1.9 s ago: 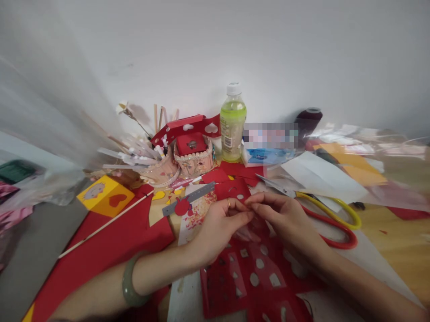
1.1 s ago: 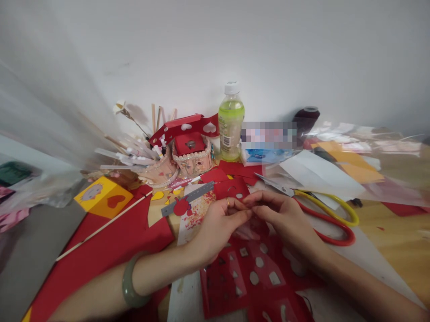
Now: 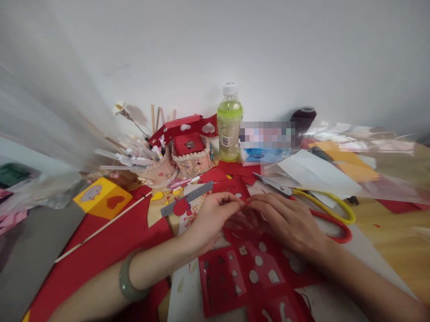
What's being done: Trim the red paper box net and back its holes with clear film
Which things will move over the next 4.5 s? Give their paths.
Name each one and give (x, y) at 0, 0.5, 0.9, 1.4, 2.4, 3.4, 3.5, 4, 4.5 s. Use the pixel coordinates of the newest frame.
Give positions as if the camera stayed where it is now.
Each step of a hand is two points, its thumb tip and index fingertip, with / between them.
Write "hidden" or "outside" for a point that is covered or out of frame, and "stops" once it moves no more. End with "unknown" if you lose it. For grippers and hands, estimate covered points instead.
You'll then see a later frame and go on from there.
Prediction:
clear film square: (242, 217) (239, 194) (237, 197) (226, 181) (216, 170) (241, 195) (244, 211) (251, 226) (253, 228)
thin clear backing film: hidden hidden (252, 199) (276, 183) (233, 160) hidden hidden hidden hidden
left hand: (246, 202)/(243, 208) (232, 184)/(230, 190) (239, 191)/(232, 188) (220, 172)/(219, 178) (210, 167)/(212, 163) (242, 195)/(241, 196) (245, 200)/(246, 203) (253, 211)/(256, 222) (255, 210)/(260, 220)
right hand: (255, 212)/(246, 208) (274, 193)/(270, 196) (260, 205)/(257, 207) (294, 178)/(293, 179) (244, 162)/(236, 161) (248, 184)/(242, 187) (246, 189)/(242, 192) (240, 198)/(237, 199) (242, 200)/(235, 201)

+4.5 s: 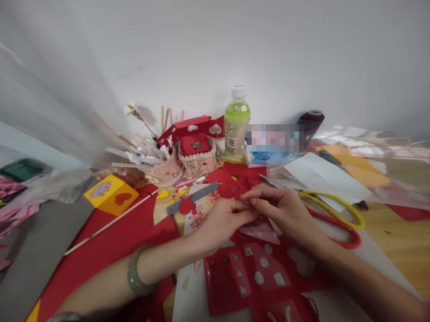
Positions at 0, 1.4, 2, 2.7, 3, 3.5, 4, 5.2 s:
clear film square: (260, 228) (259, 229) (259, 230) (246, 199) (244, 206) (241, 208) (234, 213) (237, 209)
left hand: (263, 210)/(267, 221) (267, 212)/(267, 223) (270, 215)/(267, 225) (247, 189)/(242, 191) (250, 193)/(242, 191) (250, 196)/(242, 193) (252, 202)/(244, 198) (248, 199)/(244, 198)

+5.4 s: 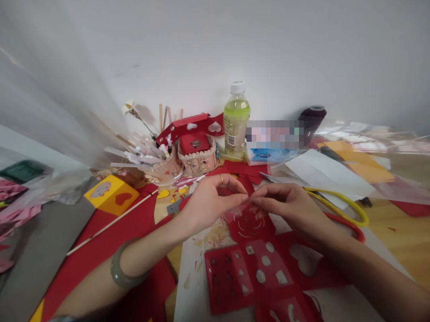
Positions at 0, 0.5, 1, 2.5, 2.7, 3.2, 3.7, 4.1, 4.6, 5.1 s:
clear film square: (238, 207) (240, 206) (245, 185) hidden hidden (247, 201) (241, 189) (245, 199) (246, 193) (256, 172)
thin clear backing film: hidden hidden hidden hidden hidden hidden hidden hidden (239, 193) (231, 167)
left hand: (249, 198)/(244, 196) (248, 194)/(242, 176) (248, 192)/(250, 190) (246, 200)/(248, 204) (245, 202)/(247, 206) (242, 200)/(246, 204) (240, 199)/(245, 206) (238, 203)/(243, 209) (234, 194)/(236, 197) (209, 171)/(209, 175)
right hand: (249, 200)/(249, 205) (252, 200)/(256, 207) (254, 190)/(256, 198) (256, 207)/(249, 206) (254, 208)/(249, 208) (253, 203)/(250, 208) (247, 206)/(248, 204) (248, 203)/(243, 204) (252, 190)/(256, 201) (275, 169)/(275, 175)

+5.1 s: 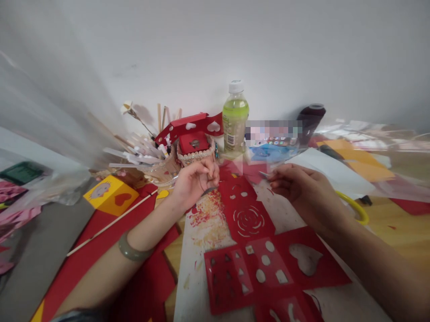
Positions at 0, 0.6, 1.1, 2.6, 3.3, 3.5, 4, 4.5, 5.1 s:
clear film square: (255, 172) (276, 163) (272, 171) (248, 217) (247, 218) (248, 218) (247, 220) stops
thin clear backing film: (230, 166) (190, 172) (186, 174) stops
left hand: (208, 171)/(208, 175) (215, 171)/(215, 174) (221, 173)/(218, 171) (229, 209)/(230, 206) (224, 207)/(228, 207) (225, 206)/(229, 207) (233, 211)/(231, 208) stops
right hand: (275, 168)/(275, 174) (291, 159)/(293, 163) (282, 162)/(283, 168) (249, 212)/(254, 217) (251, 212)/(256, 218) (251, 212)/(256, 218) (254, 213)/(256, 219) stops

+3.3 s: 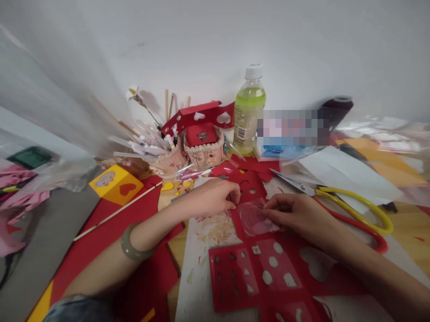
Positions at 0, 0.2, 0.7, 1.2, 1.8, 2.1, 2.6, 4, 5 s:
left hand: (231, 204)/(235, 205) (232, 203)/(236, 204) (240, 209)/(238, 205) (239, 209)/(238, 205) (239, 208)/(238, 205) (239, 207)/(238, 205) (238, 207)/(238, 205) (242, 221)/(257, 211) (232, 209)/(256, 215)
right hand: (260, 211)/(264, 218) (260, 211)/(265, 218) (264, 213)/(264, 219) (263, 215)/(266, 220) (266, 214)/(267, 221) (264, 214)/(268, 220) (267, 213)/(269, 213) (277, 214)/(260, 212) (293, 231)/(260, 234)

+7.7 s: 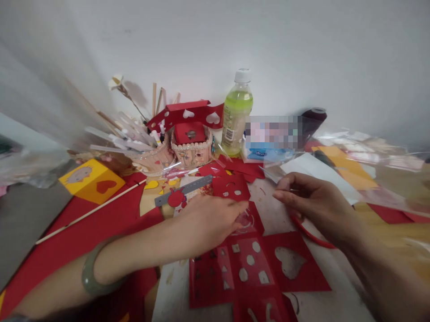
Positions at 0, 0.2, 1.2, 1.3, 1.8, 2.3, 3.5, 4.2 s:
clear film square: (274, 176) (263, 198) (253, 226) (252, 227) (253, 227) (248, 216) (243, 218) (243, 218)
left hand: (239, 222)/(247, 209) (257, 219)/(257, 188) (247, 217)/(247, 237) (247, 216)/(247, 236) (250, 217)/(247, 236) (257, 210)/(251, 201) (249, 207)/(246, 204) (250, 207)/(246, 206)
right hand: (270, 191)/(279, 196) (257, 201)/(258, 206) (247, 208)/(248, 219) (248, 208)/(244, 214) (249, 208)/(247, 216) (261, 202)/(254, 197) (258, 203)/(249, 204) (257, 204)/(251, 204)

